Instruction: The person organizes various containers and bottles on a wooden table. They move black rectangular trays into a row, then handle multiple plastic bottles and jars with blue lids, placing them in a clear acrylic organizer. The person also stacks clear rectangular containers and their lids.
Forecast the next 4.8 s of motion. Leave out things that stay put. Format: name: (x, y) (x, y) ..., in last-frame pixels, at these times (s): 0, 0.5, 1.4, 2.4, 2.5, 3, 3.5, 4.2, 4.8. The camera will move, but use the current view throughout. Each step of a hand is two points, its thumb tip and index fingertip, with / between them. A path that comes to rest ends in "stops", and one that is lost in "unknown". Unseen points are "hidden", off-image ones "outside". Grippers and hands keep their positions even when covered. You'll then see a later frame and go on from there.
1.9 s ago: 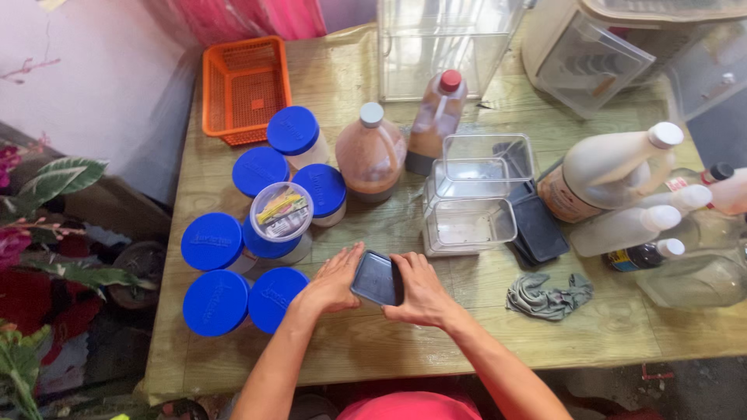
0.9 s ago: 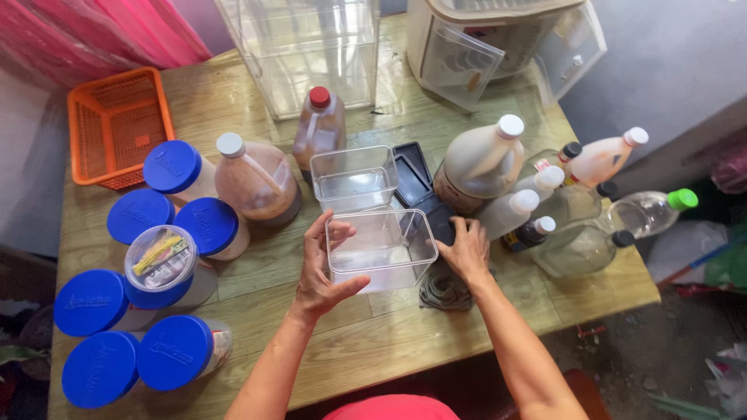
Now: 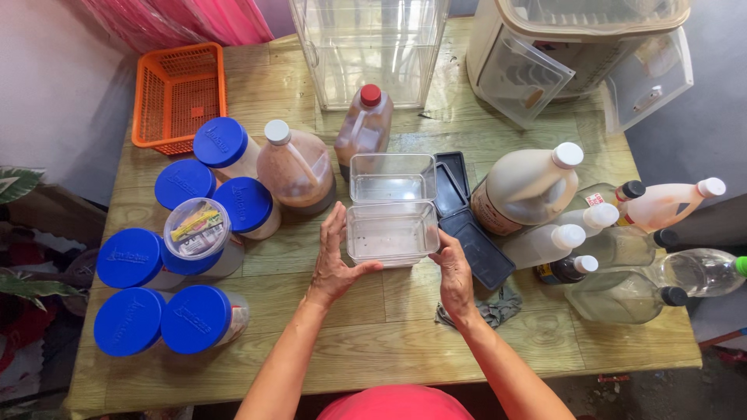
round clear tub of sachets: (197, 230) (197, 230) (240, 255) (356, 271) (364, 265) (377, 269) (298, 247) (319, 255) (326, 249)
round clear lid: (196, 226) (196, 226) (241, 251) (364, 249) (400, 236) (464, 246) (457, 236) stops
translucent plastic jar: (222, 318) (222, 318) (222, 318) (222, 318) (222, 318) (222, 318) (222, 318) (222, 318) (237, 317)
blue jar lid: (195, 318) (195, 318) (195, 318) (195, 318) (195, 318) (195, 318) (195, 318) (195, 318) (209, 310)
left hand: (382, 268)/(343, 206) (314, 267)/(294, 228) (268, 290)/(172, 233) (374, 314)/(302, 231) (379, 314)/(308, 231) (391, 315)/(342, 244) (323, 281)/(267, 246) (274, 278)/(268, 248) (193, 300)/(185, 286)
right hand: (449, 249)/(430, 229) (375, 258)/(378, 239) (263, 283)/(244, 276) (373, 294)/(363, 254) (423, 269)/(403, 233) (494, 245)/(497, 244) (346, 275)/(335, 257) (300, 287)/(295, 269) (215, 355)/(206, 287)

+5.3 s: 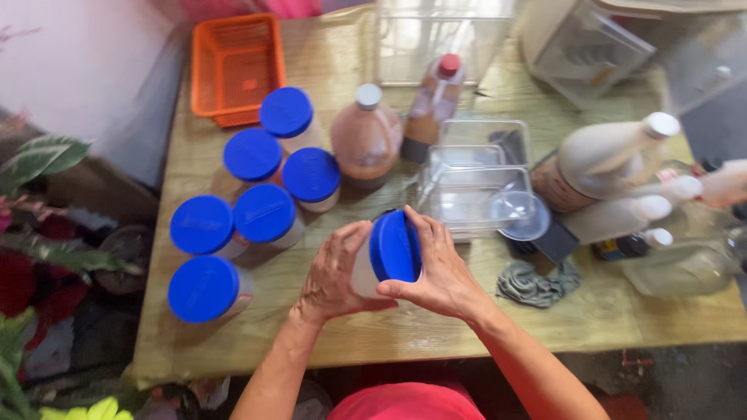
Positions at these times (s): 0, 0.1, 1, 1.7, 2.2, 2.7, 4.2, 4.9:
round clear tub of sachets: (393, 224) (393, 224) (393, 224) (393, 224) hidden hidden (375, 300) (382, 299)
translucent plastic jar: (370, 268) (385, 271) (430, 287) (420, 274) (426, 271) (413, 258) (383, 213) (383, 213)
blue jar lid: (397, 250) (416, 256) (480, 290) (463, 277) (466, 270) (506, 277) (485, 270) (485, 270)
left hand: (397, 307)/(368, 224) (410, 312)/(389, 227) (430, 338)/(438, 239) (423, 321)/(442, 228) (423, 314)/(445, 227) (412, 310)/(378, 217) (355, 253)/(349, 213) (300, 280)/(257, 251)
right hand: (379, 295)/(411, 208) (396, 297)/(426, 209) (481, 313)/(463, 221) (457, 322)/(475, 237) (458, 310)/(466, 219) (485, 321)/(517, 252) (352, 270)/(357, 264) (265, 263)/(249, 198)

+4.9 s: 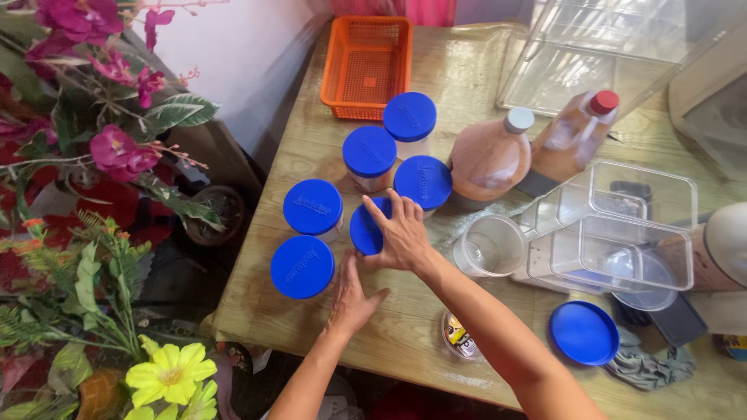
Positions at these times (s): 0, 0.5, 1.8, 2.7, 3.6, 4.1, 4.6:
translucent plastic jar: (376, 240) (457, 291) (608, 370) (567, 334) (505, 238) stops
blue jar lid: (373, 226) (494, 286) (634, 383) (649, 356) (593, 336) stops
left hand: (388, 287)/(353, 247) (476, 333)/(470, 247) (598, 411)/(667, 360) (562, 388)/(557, 294) (513, 285)/(477, 213) (454, 272)/(427, 205) (391, 259)/(370, 216)
right hand: (362, 262)/(366, 196) (475, 340)/(489, 240) (677, 383)/(662, 340) (608, 372)/(681, 334) (516, 314)/(546, 273) (456, 253)/(464, 226) (395, 205)/(417, 155)

